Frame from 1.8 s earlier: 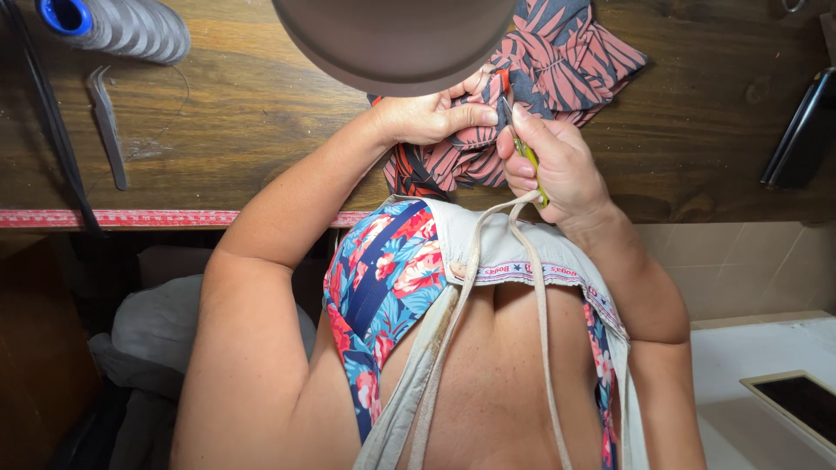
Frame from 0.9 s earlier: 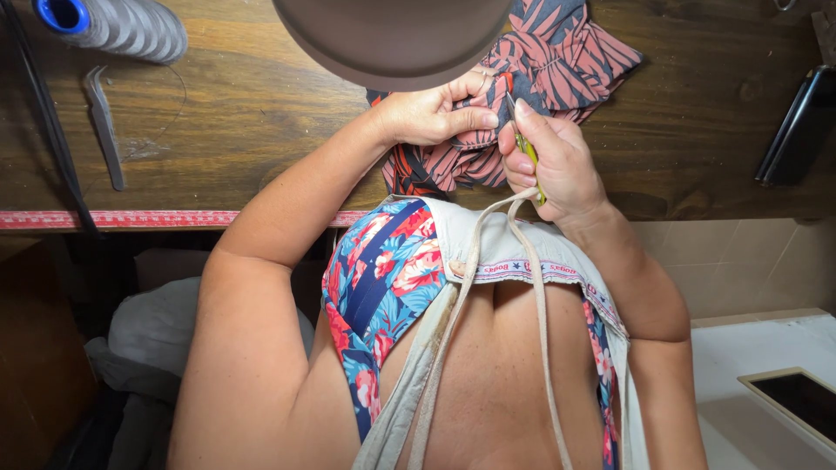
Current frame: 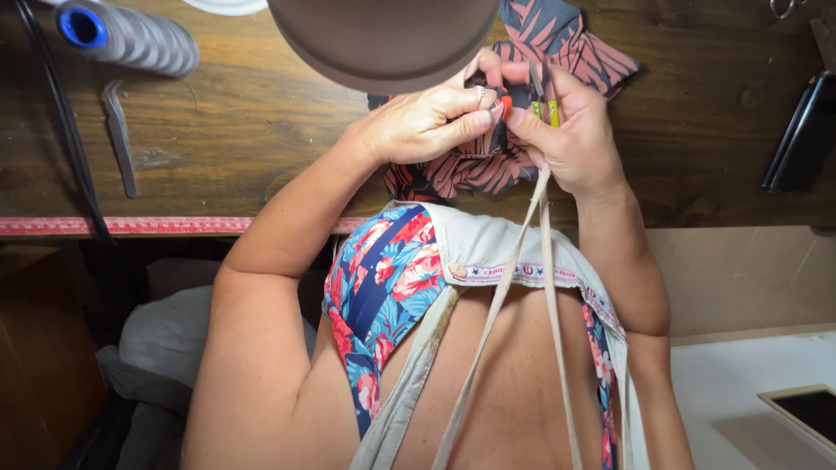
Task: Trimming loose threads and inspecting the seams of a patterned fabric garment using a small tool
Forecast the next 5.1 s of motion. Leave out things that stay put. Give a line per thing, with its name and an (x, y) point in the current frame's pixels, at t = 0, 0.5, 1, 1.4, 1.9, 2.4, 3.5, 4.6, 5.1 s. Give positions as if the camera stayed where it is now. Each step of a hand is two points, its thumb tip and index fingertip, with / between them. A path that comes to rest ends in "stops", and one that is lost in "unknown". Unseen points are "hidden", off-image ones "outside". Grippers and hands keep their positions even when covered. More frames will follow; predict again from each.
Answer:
pink and grey leaf-patterned garment: (516, 98) (506, 108) (510, 110) (499, 107) (517, 105) stops
yellow thread snips: (545, 107) (559, 90) (571, 88) (547, 87) (534, 161) (534, 159) (525, 166) stops
left hand: (488, 117)/(474, 132) (495, 105)/(487, 105) (489, 117)/(497, 109) (488, 111)/(488, 114) (491, 114)/(479, 113) (494, 109)/(476, 112) (498, 116)/(473, 119) (501, 114)/(470, 115) (501, 121)/(477, 121)
right hand: (504, 113)/(506, 71) (525, 85)/(532, 83) (544, 77)/(550, 85) (517, 78)/(525, 90) (541, 131)/(502, 165) (537, 124)/(506, 168) (523, 126)/(505, 165) stops

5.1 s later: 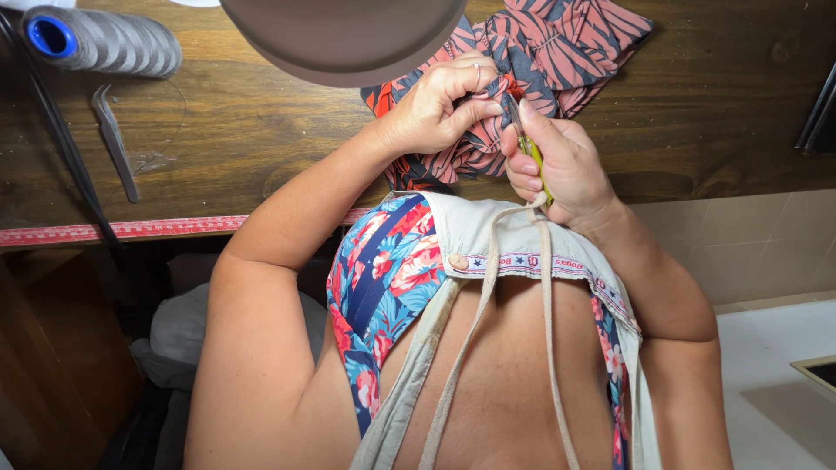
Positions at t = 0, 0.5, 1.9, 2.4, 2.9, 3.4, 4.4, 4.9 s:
pink and grey leaf-patterned garment: (522, 86) (521, 86) (521, 87) (511, 100) (514, 97) (517, 98) (491, 92) (515, 88)
yellow thread snips: (529, 148) hidden (528, 149) (560, 100) (597, 86) (618, 84) (541, 76) (539, 132)
left hand: (500, 103)/(476, 104) (500, 104)/(471, 105) (507, 115)/(472, 113) (496, 99)/(501, 119) (491, 85)/(489, 101) (496, 122)/(504, 106) (498, 114)/(498, 115) (510, 106)/(488, 113)
right hand: (526, 104)/(508, 149) (517, 113)/(507, 148) (524, 102)/(510, 153) (521, 101)/(521, 64) (550, 75)/(555, 88) (579, 58)/(586, 69) (505, 59)/(504, 55) (556, 119)/(520, 142)

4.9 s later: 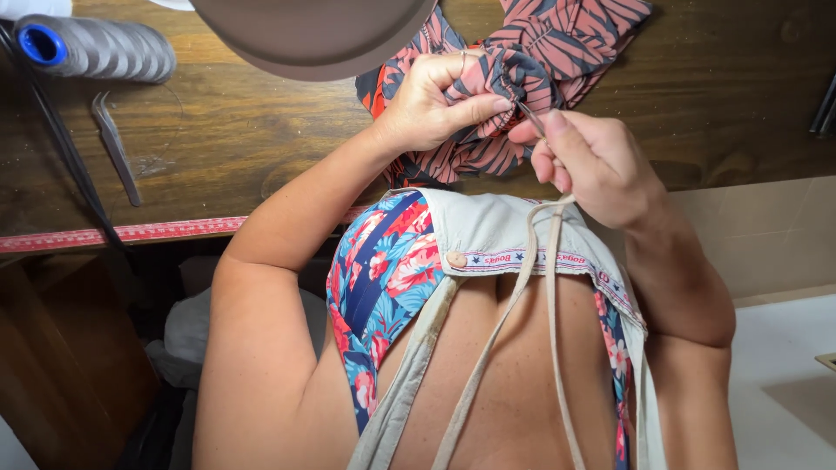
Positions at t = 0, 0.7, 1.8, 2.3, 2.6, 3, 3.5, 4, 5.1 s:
yellow thread snips: (538, 128) (545, 136) (540, 141) (539, 146) (537, 153) (537, 149) (534, 150) (535, 153) (574, 152)
right hand: (555, 114)/(519, 138) (550, 105)/(519, 142) (527, 102)/(520, 144) (526, 104)/(517, 144) (523, 108)/(516, 150) (525, 103)/(513, 146) (527, 104)/(510, 147) (529, 105)/(510, 148) (545, 157)/(550, 151)

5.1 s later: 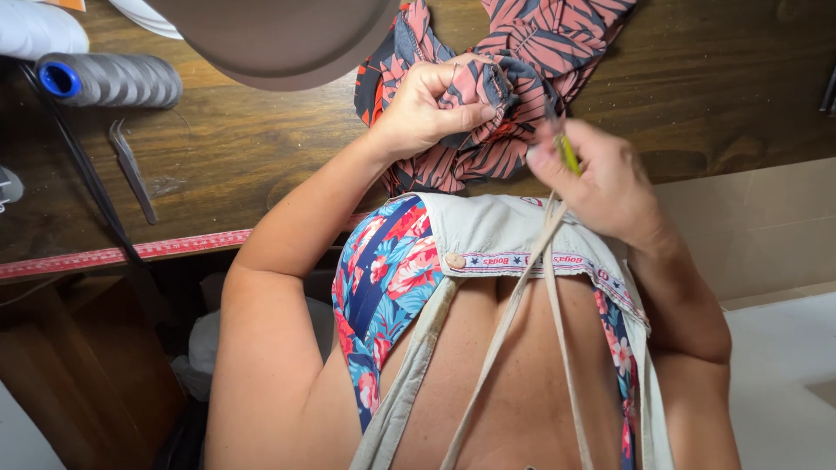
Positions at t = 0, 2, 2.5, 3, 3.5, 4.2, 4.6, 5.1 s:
pink and grey leaf-patterned garment: (499, 91) (505, 88) (504, 88) (512, 91) (523, 90) (522, 77) (521, 76) (508, 81)
yellow thread snips: (564, 146) (494, 188) (494, 188) (494, 188) (494, 188) (489, 185) (559, 152) (547, 116)
left hand: (493, 112)/(465, 117) (493, 153)/(492, 146) (505, 104)/(497, 107) (508, 108)/(504, 119) (519, 112)/(513, 119) (506, 87)/(504, 88) (509, 87)/(501, 98) (508, 106)/(507, 103)
right hand: (537, 153)/(543, 147) (544, 13)/(549, 33) (530, 86)/(530, 81) (525, 70)/(526, 76) (524, 58)/(539, 59) (501, 206)/(520, 205) (556, 178)/(540, 172) (536, 125)/(557, 112)

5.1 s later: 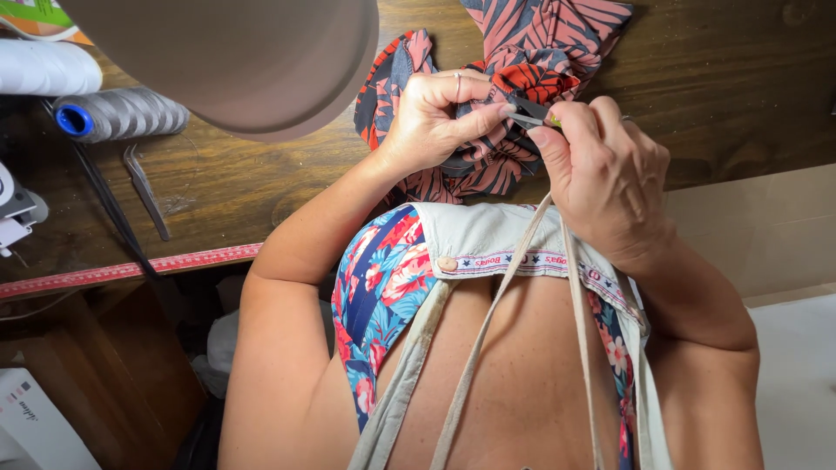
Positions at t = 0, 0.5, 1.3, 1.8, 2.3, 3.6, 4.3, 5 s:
pink and grey leaf-patterned garment: (507, 86) (509, 84) (511, 85) (513, 88) (513, 83) (515, 80) (517, 78) (530, 82)
yellow thread snips: (546, 123) (541, 119) (548, 131) (534, 128) (530, 126) (527, 126) (527, 125) (591, 141)
left hand: (507, 112)/(506, 108) (503, 113)/(506, 111) (509, 119)/(508, 127) (512, 129)/(511, 134) (511, 127)/(507, 131) (509, 123)/(504, 116) (513, 129)/(505, 123) (515, 124)/(518, 128)
right hand: (535, 130)/(558, 116) (528, 126)/(548, 122) (530, 134)/(548, 138) (532, 134)/(550, 147) (530, 132)/(545, 146) (536, 132)/(552, 158) (539, 130)/(562, 164) (534, 130)/(544, 105)

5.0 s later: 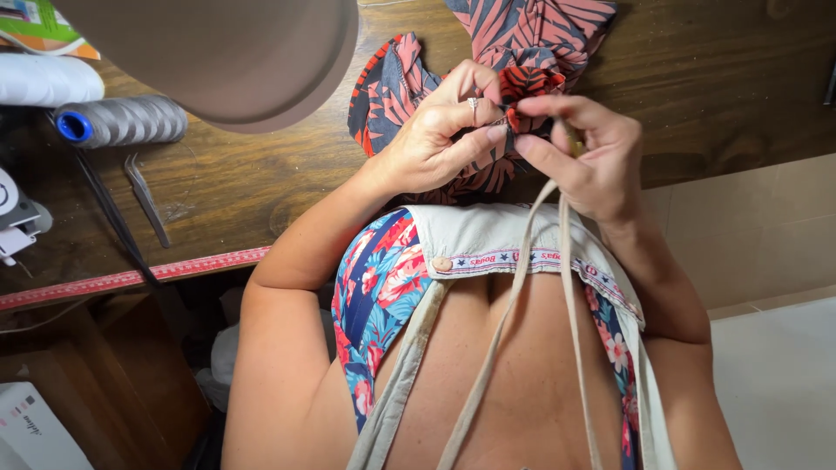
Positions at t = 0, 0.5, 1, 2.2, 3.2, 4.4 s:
yellow thread snips: (573, 141) (586, 115) (577, 97) (543, 141) (535, 131) (525, 184)
left hand: (499, 126)/(502, 131) (496, 125)/(498, 131) (504, 139)/(511, 132) (505, 129)/(512, 120) (501, 134)/(516, 116) (503, 122)/(512, 111)
right hand: (520, 133)/(528, 109) (558, 93)/(571, 95) (549, 79)/(564, 74) (563, 135)/(555, 178) (538, 139)/(556, 161) (533, 191)/(537, 204)

